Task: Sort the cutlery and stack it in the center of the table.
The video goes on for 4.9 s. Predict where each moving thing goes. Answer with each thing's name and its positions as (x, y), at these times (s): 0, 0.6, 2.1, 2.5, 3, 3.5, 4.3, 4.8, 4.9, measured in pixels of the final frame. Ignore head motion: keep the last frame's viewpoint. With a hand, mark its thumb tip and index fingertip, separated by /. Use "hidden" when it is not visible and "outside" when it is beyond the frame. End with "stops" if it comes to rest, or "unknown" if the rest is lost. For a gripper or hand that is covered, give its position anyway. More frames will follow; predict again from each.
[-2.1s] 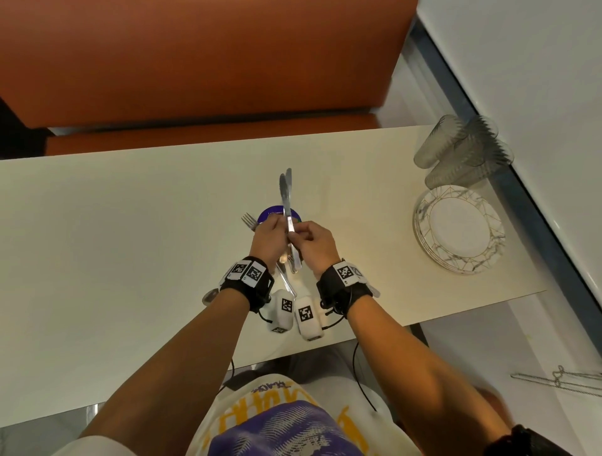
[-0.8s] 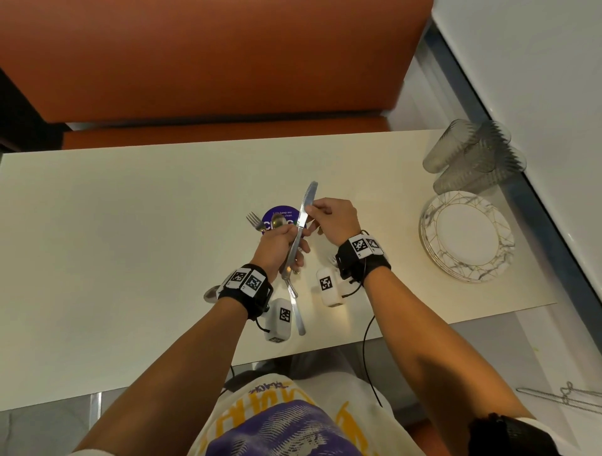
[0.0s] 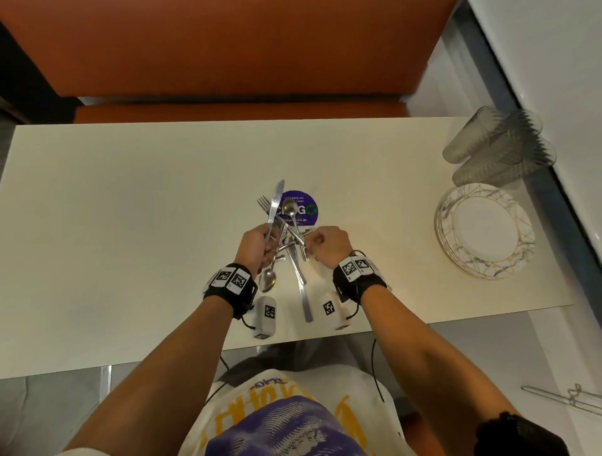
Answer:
steel table knife: (272, 220) (255, 239) (285, 223) (312, 215) (316, 209) (313, 204) (304, 182) (292, 191) (293, 191)
steel table knife: (302, 284) (286, 288) (313, 259) (323, 228) hidden hidden hidden hidden hidden
left hand: (271, 230)/(277, 238) (253, 246)/(258, 258) (286, 230)/(295, 240) (310, 219)/(321, 229) (308, 224)/(314, 236) (304, 215)/(308, 226) (276, 184)/(277, 182) (263, 194)/(264, 189) (263, 195)/(264, 190)
right hand: (308, 243)/(304, 247) (291, 264)/(302, 262) (316, 232)/(312, 233) (323, 203)/(322, 202) (338, 177)/(333, 169) (330, 173)/(324, 177) (336, 176)/(333, 179) (324, 193)/(322, 187) (324, 193)/(323, 188)

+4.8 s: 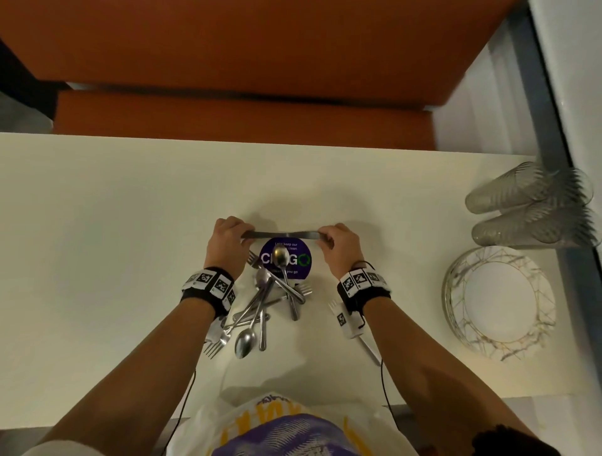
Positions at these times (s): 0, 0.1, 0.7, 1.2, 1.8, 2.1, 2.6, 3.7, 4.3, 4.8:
steel table knife: (285, 235) (285, 236) (282, 237) (266, 269) stops
steel spoon: (286, 278) (286, 278) (286, 278) (282, 283) (287, 267) (239, 289) (192, 321) (208, 305) (222, 311) (216, 302)
steel spoon: (255, 317) (255, 317) (255, 317) (255, 317) (255, 317) (255, 317) (254, 316) (245, 285) (236, 288) hidden
left hand: (250, 239)/(253, 233) (250, 240)/(253, 233) (251, 241)/(252, 229) (235, 252)/(244, 245) (252, 269)/(261, 261) (235, 287)/(251, 280) (198, 320)/(212, 311) (221, 301)/(232, 289) (228, 299)/(241, 296) (222, 296)/(229, 305)
right hand: (321, 242)/(319, 233) (320, 241)/(320, 235) (322, 240)/(322, 232) (270, 271)/(286, 277) (281, 252)/(286, 264) (243, 275)/(245, 267) (258, 319)/(245, 311) (242, 293)/(245, 287) (244, 271)/(243, 255) (240, 250)/(248, 254)

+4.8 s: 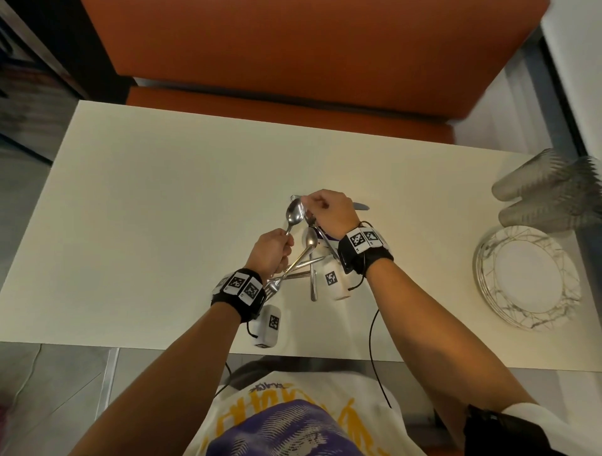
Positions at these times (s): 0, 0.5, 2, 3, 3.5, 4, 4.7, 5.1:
steel spoon: (288, 232) (274, 236) (288, 228) (231, 244) (226, 235) (277, 225) (293, 230) (329, 211)
steel spoon: (312, 264) (311, 264) (289, 227) hidden hidden hidden hidden hidden
steel spoon: (292, 276) (292, 276) hidden (272, 272) (279, 245) (280, 231) hidden hidden
left hand: (283, 240)/(291, 246) (270, 244)/(279, 250) (284, 228)/(300, 231) (228, 254)/(241, 259) (223, 244)/(238, 242) (276, 233)/(286, 234) (288, 235)/(302, 240) (324, 209)/(327, 223)
right hand: (305, 198)/(308, 205) (313, 235)/(314, 234) (304, 194)/(304, 193) (276, 268)/(269, 262) (289, 249)/(284, 249) (281, 229)/(284, 231) (305, 207)/(307, 208) (354, 199)/(347, 191)

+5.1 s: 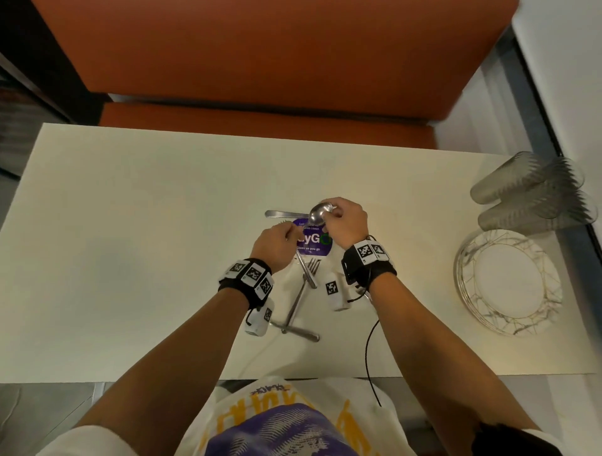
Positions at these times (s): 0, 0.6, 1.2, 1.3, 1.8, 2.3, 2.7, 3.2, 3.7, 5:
steel spoon: (303, 227) (330, 219) (331, 214) (330, 214) (329, 214) (326, 221) (293, 254) stops
steel fork: (303, 265) (303, 265) (303, 265) (303, 265) (303, 265) (303, 265) (285, 255) (263, 255) (238, 281) (268, 262)
steel fork: (287, 328) (287, 328) (287, 328) (287, 328) (287, 328) (287, 328) (287, 328) (287, 328) (287, 328) (284, 253)
left hand: (296, 226)/(300, 240) (306, 236)/(301, 248) (298, 230)/(301, 226) (298, 230)/(302, 226) (296, 233)/(300, 228) (279, 236)/(285, 233) (258, 259)/(267, 258) (245, 248)/(256, 259) (237, 270)/(243, 274) (269, 251)/(279, 251)
right hand: (326, 214)/(319, 206) (333, 232)/(332, 227) (343, 233)/(341, 228) (343, 233)/(340, 228) (342, 230)/(339, 228) (339, 235)/(340, 231) (285, 258)/(291, 254) (262, 254)/(264, 252) (291, 275)/(288, 272) (284, 244)/(289, 240)

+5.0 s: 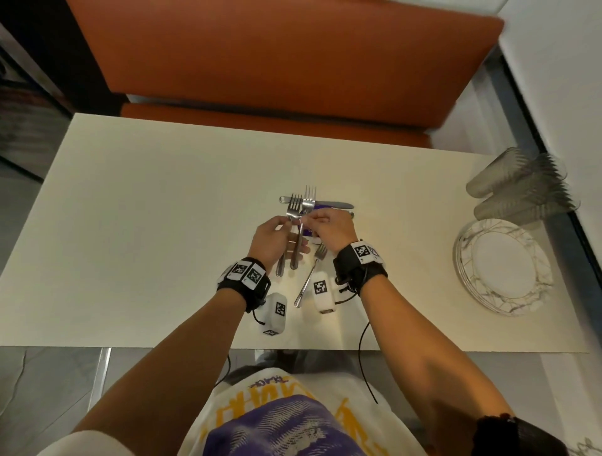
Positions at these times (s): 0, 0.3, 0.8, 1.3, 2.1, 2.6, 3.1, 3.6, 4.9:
steel fork: (288, 233) (294, 230) (297, 227) (302, 232) (291, 232) (291, 227) (309, 233) (309, 229) (325, 233)
steel fork: (310, 275) (310, 275) (310, 275) (310, 275) (310, 276) (307, 261) (309, 233) hidden hidden
left hand: (288, 224)/(297, 226) (293, 222)/(301, 227) (291, 223)/(302, 228) (299, 224)/(314, 226) (288, 233)/(299, 237) (287, 231)/(299, 237) (305, 227)/(319, 235) (304, 221)/(318, 228) (319, 236)/(327, 245)
right hand: (302, 219)/(306, 217) (308, 209)/(306, 216) (309, 205)/(313, 207) (318, 204)/(315, 211) (319, 244)/(326, 236) (324, 234)/(326, 230) (325, 202)/(327, 200) (324, 201)/(325, 191) (362, 255)/(361, 252)

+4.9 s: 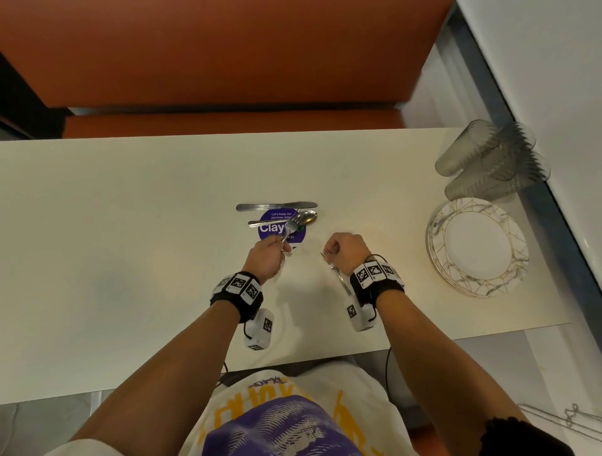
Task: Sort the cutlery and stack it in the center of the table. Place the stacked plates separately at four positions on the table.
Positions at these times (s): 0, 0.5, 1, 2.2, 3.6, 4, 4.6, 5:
steel fork: (283, 242) (298, 235) (298, 231) (287, 236) (307, 234) (307, 234) hidden hidden
steel fork: (340, 276) (302, 230) hidden hidden hidden hidden hidden hidden
stack of marble-patterned plates: (478, 246) (478, 246) (478, 246) (478, 246) (474, 246) (450, 248) (334, 209) (298, 191)
left hand: (279, 245)/(289, 253) (294, 234)/(306, 243) (293, 230)/(302, 242) (263, 245)/(264, 238) (453, 235)/(426, 219) (422, 234)/(408, 221) (283, 202)/(283, 202) (242, 199)/(237, 200)
right hand: (328, 257)/(327, 254) (319, 205)/(322, 200) (314, 204)/(314, 189) (311, 231)/(311, 229) (509, 250)/(525, 241) (485, 239)/(498, 241) (373, 195)/(389, 193) (359, 173)/(365, 174)

